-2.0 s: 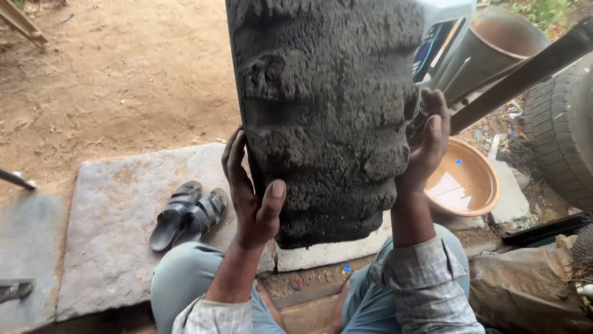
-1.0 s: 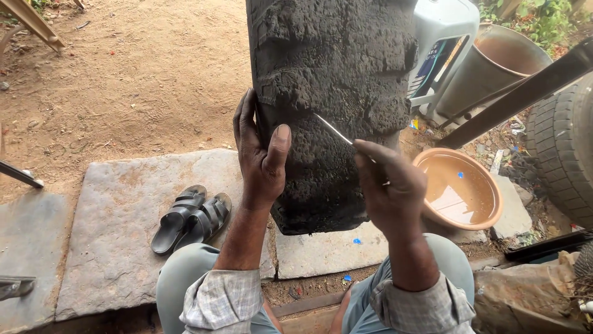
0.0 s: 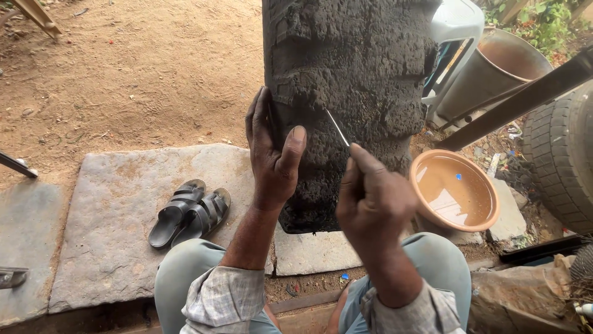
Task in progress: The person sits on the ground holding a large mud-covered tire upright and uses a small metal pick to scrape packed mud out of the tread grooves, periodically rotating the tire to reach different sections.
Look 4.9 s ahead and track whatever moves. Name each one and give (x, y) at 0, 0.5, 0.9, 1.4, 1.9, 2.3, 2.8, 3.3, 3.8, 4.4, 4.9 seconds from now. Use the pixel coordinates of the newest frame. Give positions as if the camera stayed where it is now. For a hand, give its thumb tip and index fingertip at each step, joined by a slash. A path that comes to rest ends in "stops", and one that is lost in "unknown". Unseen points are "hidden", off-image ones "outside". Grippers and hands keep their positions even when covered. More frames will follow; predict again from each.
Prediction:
large worn black tire: (345, 109) (347, 110) (339, 109) (326, 93) (325, 90) (321, 89) (319, 90) (316, 97) (315, 100) (315, 101) (321, 101)
small metal pick: (342, 135) (345, 122) (446, 95) (415, 99) (411, 107) (415, 108) (426, 109) (426, 104) (392, 112) (385, 114) (340, 132)
left hand: (299, 130)/(264, 91) (300, 121)/(264, 83) (295, 94)/(267, 61) (279, 52)/(254, 27) (276, 41)/(249, 19) (271, 36)/(244, 17) (268, 34)/(241, 17) (263, 35)/(239, 15) (260, 34)/(235, 16) (262, 41)/(233, 18) (270, 51)/(242, 29)
right hand: (350, 159)/(353, 147) (350, 153)/(356, 135) (443, 127)/(448, 110) (423, 129)/(424, 114) (418, 132)/(418, 118) (422, 133)/(421, 119) (432, 137)/(432, 121) (435, 134)/(438, 116) (414, 138)/(413, 123) (414, 134)/(415, 123) (363, 152)/(365, 134)

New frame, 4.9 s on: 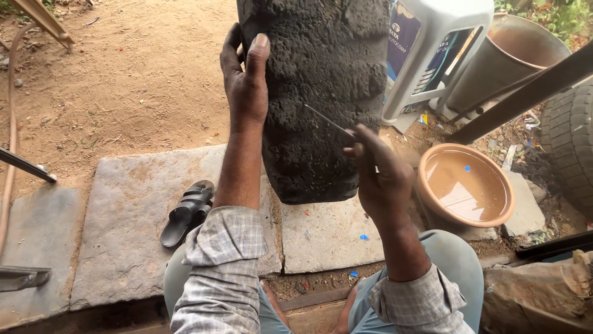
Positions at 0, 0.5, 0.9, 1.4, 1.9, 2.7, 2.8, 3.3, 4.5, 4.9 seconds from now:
large worn black tire: (317, 95) (321, 96) (327, 95) (338, 90) (335, 85) (340, 93) (339, 95) (336, 97) (354, 114) (352, 114)
small metal pick: (335, 125) (340, 127) (340, 124) (339, 130) (319, 146) (393, 124) (397, 121) (421, 121) (386, 184) (373, 177)
left hand: (262, 45)/(235, 24) (270, 51)/(235, 29) (275, 55)/(239, 30) (235, 79)/(247, 70) (258, 94)/(288, 96) (278, 110)/(306, 105) (278, 109)/(306, 104) (292, 106)/(318, 106) (303, 99)/(335, 114) (303, 100)/(334, 114)
right hand: (359, 145)/(361, 127) (364, 149)/(362, 138) (361, 146)/(360, 136) (364, 154)/(363, 142) (337, 166)/(339, 156) (398, 147)/(402, 137) (402, 143)/(405, 135) (429, 142)/(429, 135) (397, 203)/(401, 189) (386, 194)/(387, 181)

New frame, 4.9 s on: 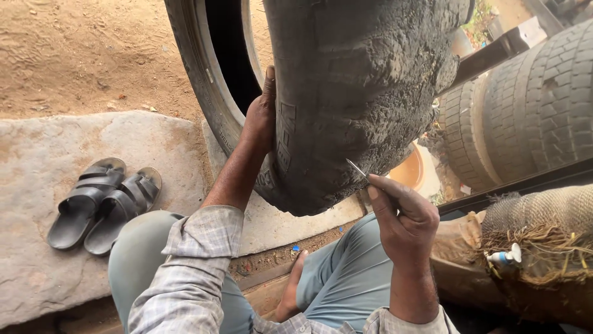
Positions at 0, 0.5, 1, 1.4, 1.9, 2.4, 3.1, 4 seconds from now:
large worn black tire: (320, 97) (318, 97) (318, 95) (317, 92) (313, 90) (308, 93) (304, 86) (305, 85)
small metal pick: (359, 171) (363, 170) (363, 169) (360, 164) (355, 152) (357, 149) (343, 139) (356, 136)
left hand: (269, 74)/(294, 94) (269, 73)/(291, 91) (272, 74)/(292, 90) (270, 74)/(294, 89) (257, 66)/(282, 83) (256, 65)/(282, 83) (252, 59)/(277, 78) (255, 56)/(279, 78)
right hand: (372, 190)/(375, 176) (375, 190)/(377, 179) (372, 191)/(376, 180) (371, 186)/(373, 173) (378, 166)/(371, 153) (377, 153)/(373, 144) (368, 139)/(357, 129) (379, 151)/(374, 139)

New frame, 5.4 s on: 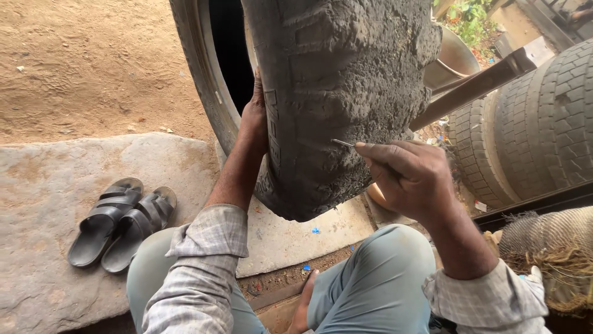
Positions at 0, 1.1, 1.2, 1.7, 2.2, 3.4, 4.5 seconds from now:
large worn black tire: (308, 100) (302, 93) (302, 93) (301, 91) (300, 93) (300, 95) (293, 106)
small metal pick: (346, 144) (346, 129) (347, 127) (356, 122) (368, 128) (443, 107) hidden
left hand: (255, 74)/(281, 91) (251, 67)/(273, 85) (252, 66)/(274, 84) (254, 63)/(271, 85) (254, 63)/(268, 85) (253, 66)/(275, 85) (220, 91)/(241, 94)
right hand: (369, 160)/(361, 149) (365, 143)/(359, 133) (366, 141)/(361, 133) (369, 138)/(369, 131) (386, 147)/(381, 137) (430, 136)/(430, 118) (349, 148)/(335, 139)

